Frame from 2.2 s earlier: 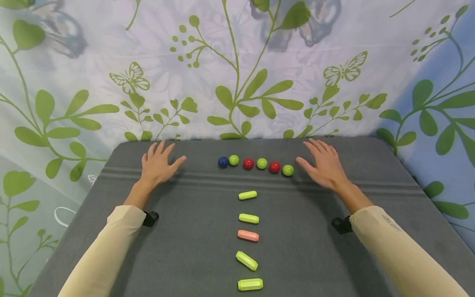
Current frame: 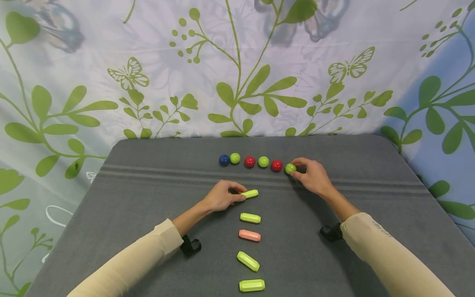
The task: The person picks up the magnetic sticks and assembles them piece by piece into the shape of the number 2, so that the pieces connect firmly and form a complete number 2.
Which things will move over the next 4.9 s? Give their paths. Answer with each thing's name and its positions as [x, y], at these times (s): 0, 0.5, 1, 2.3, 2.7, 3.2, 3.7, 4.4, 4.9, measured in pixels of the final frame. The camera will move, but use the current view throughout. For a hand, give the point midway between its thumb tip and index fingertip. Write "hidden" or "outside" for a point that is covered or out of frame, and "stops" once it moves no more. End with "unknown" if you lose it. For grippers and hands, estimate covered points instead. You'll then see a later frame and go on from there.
lime green magnetic stick: [249, 194] [249, 194] [250, 195] [250, 196] [252, 194] [257, 191] stops
green ball: [290, 169] [290, 169] [283, 179] [273, 193] stops
left hand: [249, 196] [250, 197] [250, 197] [250, 199] [252, 196] [257, 191] [256, 187] [257, 188] [249, 175]
right hand: [295, 169] [295, 169] [287, 180] [276, 195] stops

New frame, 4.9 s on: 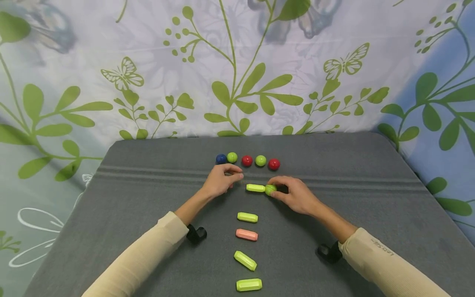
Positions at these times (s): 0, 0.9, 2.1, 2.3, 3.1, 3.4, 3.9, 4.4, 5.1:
blue ball: [221, 159] [221, 159] [225, 171] [234, 181] [240, 188] stops
left hand: [245, 174] [225, 157] [229, 170] [238, 180] [244, 187] stops
right hand: [272, 191] [272, 189] [272, 189] [272, 189] [272, 189] [272, 189] [272, 188] [266, 197] [253, 218]

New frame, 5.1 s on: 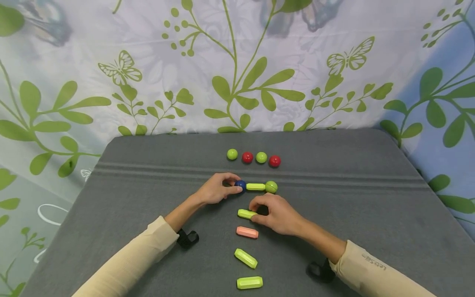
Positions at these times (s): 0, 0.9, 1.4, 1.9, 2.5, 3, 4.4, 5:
lime green magnetic stick: [248, 214] [266, 216] [266, 216] [276, 202] stops
right hand: [253, 217] [270, 219] [268, 216] [279, 200] [274, 203] [274, 204] [276, 201] [283, 173]

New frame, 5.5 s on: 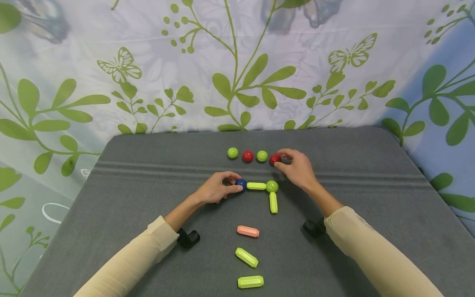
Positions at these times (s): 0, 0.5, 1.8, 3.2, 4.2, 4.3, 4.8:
red ball: [275, 159] [275, 159] [278, 165] [278, 213] [277, 220] stops
right hand: [279, 159] [275, 158] [280, 164] [279, 214] [279, 221] stops

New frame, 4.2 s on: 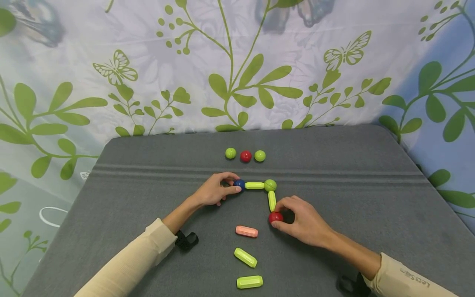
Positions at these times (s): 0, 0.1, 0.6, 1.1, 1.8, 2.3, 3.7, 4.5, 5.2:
right hand: [277, 220] [277, 219] [276, 217] [269, 208] [269, 210] [269, 209] [277, 220] stops

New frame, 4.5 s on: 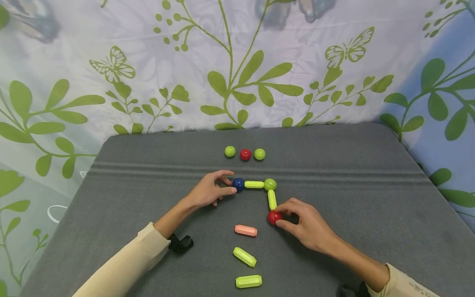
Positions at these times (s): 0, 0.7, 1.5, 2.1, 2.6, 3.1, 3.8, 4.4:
salmon pink magnetic stick: [246, 230] [246, 231] [247, 228] [252, 220] [257, 219] stops
left hand: [238, 183] [249, 229] [249, 230] [254, 221] [259, 220] [259, 217] [258, 218] [249, 198]

